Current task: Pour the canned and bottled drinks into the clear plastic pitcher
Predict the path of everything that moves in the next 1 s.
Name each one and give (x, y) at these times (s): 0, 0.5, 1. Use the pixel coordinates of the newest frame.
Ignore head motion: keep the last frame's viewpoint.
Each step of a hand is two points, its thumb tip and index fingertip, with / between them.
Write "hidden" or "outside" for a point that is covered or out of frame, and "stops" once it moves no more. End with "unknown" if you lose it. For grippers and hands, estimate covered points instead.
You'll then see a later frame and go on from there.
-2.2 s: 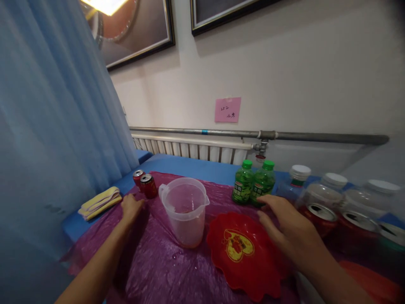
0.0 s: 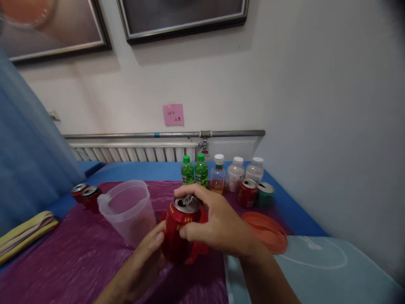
red drink can with yellow lettering: (180, 230) (129, 215) (83, 202)
right hand: (187, 230)/(176, 200) (160, 235)/(161, 184) (168, 223)/(165, 192)

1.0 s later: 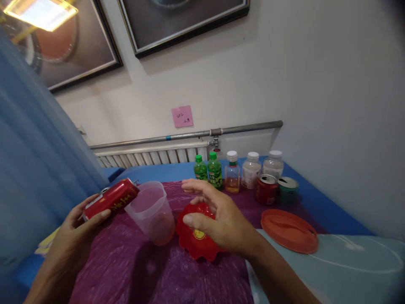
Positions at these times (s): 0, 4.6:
left hand: (114, 205)/(102, 194) (96, 192)/(104, 187)

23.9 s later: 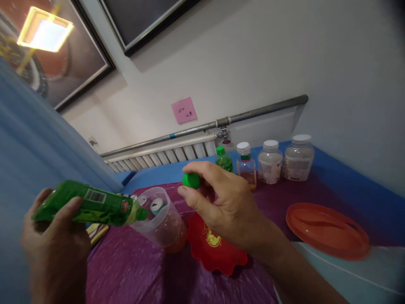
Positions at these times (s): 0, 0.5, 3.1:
green plastic tea bottle: hidden (120, 198) (118, 207)
green bottle cap: (191, 180) (202, 173) (163, 200)
right hand: (182, 189)/(181, 176) (192, 181)/(192, 165) (164, 209)/(157, 198)

